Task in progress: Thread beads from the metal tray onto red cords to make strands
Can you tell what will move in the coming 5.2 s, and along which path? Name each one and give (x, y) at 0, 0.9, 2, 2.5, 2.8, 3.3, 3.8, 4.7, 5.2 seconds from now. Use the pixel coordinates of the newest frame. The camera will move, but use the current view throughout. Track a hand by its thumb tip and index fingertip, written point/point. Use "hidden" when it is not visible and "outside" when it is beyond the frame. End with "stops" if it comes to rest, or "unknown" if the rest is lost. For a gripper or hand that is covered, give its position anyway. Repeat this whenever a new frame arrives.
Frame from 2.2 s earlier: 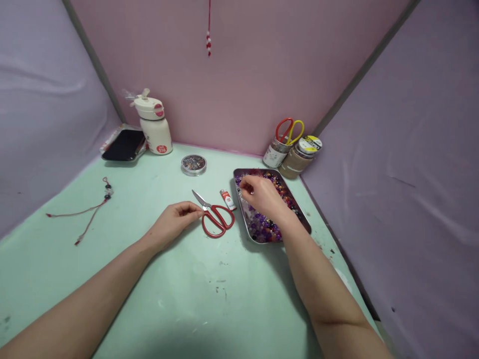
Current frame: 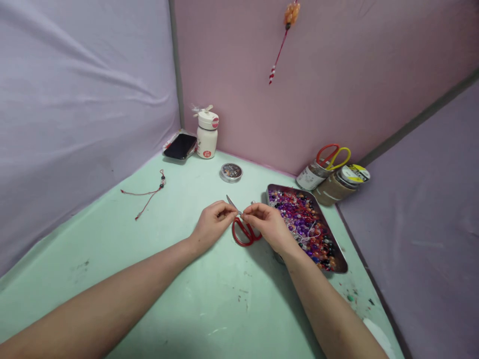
left hand: (236, 213)/(237, 217) (243, 214)/(239, 218) (246, 218)/(242, 222) (247, 218)/(241, 220) (246, 218)/(242, 220) (246, 218)/(242, 221) (246, 217)/(243, 220) (237, 211)/(236, 215) (236, 212)/(236, 214)
right hand: (243, 216)/(245, 215) (248, 214)/(241, 208) (288, 206)/(280, 198) (304, 223)/(298, 218) (300, 222)/(294, 218) (283, 216)/(280, 218) (287, 208)/(282, 210) (249, 213)/(249, 211) (248, 214)/(249, 212)

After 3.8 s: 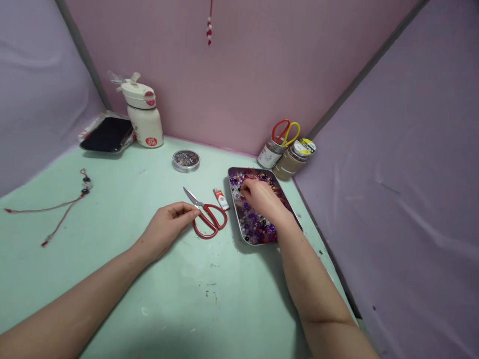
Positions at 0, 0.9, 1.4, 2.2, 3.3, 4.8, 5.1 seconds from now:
left hand: (202, 211)/(200, 215) (189, 207)/(191, 210) (188, 208)/(191, 210) (189, 209)/(191, 212) (188, 208)/(190, 211) (186, 199)/(198, 211) (199, 212)/(200, 215)
right hand: (247, 191)/(242, 194) (202, 207)/(203, 204) (200, 208)/(204, 204) (198, 209)/(203, 205) (198, 208)/(203, 205) (203, 207)/(202, 213) (206, 208)/(204, 213)

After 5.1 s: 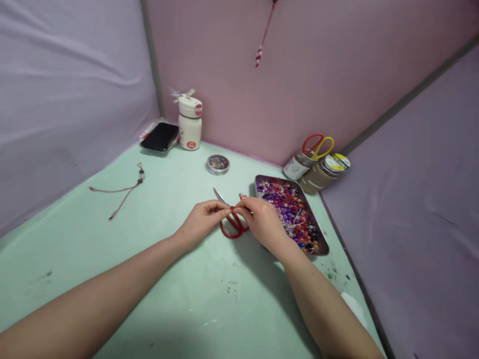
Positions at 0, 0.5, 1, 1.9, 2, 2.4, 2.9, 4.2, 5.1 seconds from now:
right hand: (237, 208)/(234, 212) (270, 194)/(266, 197) (286, 214)/(280, 217) (286, 217)/(281, 219) (284, 217)/(279, 218) (283, 208)/(276, 206) (284, 214)/(279, 215) (242, 203)/(241, 202) (237, 206)/(237, 204)

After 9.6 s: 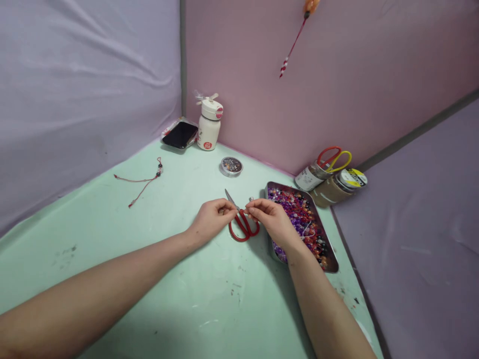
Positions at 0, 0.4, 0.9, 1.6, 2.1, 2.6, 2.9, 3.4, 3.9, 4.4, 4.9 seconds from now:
thin red cord with small beads: (237, 210) (237, 211) (237, 210) (238, 210) (238, 209) (238, 212) (242, 215) (231, 223) stops
small clear bead: (246, 208) (246, 209) (246, 208) (246, 209) (245, 209) (242, 219) (243, 222) (238, 228) stops
left hand: (235, 212)/(236, 215) (236, 212)/(236, 214) (236, 212)/(236, 215) (238, 210)/(237, 214) (237, 209)/(236, 213) (239, 210)/(238, 212) (242, 214)/(239, 217) (230, 223)/(230, 226) stops
right hand: (249, 208)/(247, 208) (249, 208)/(247, 208) (248, 209)/(246, 209) (248, 210)/(246, 209) (249, 208)/(247, 208) (245, 223)/(246, 220) (245, 229)/(246, 224) (242, 228)/(243, 224) stops

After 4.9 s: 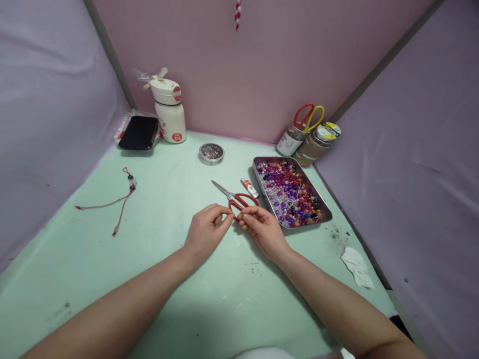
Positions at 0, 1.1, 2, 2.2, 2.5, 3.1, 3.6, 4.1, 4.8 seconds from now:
thin red cord with small beads: (232, 214) (234, 217) (236, 213) (236, 213) (237, 214) (238, 217) (223, 216) stops
left hand: (230, 215)/(232, 219) (232, 217)/(234, 220) (224, 202)/(241, 215) (224, 200)/(241, 216) (227, 201)/(243, 217) (240, 218)/(236, 219) stops
right hand: (243, 215)/(244, 213) (241, 218)/(240, 215) (256, 216)/(249, 216) (255, 215)/(249, 216) (254, 217)/(247, 216) (253, 217)/(247, 216) (294, 211)/(287, 215) (294, 185)/(289, 184) (295, 203)/(292, 207)

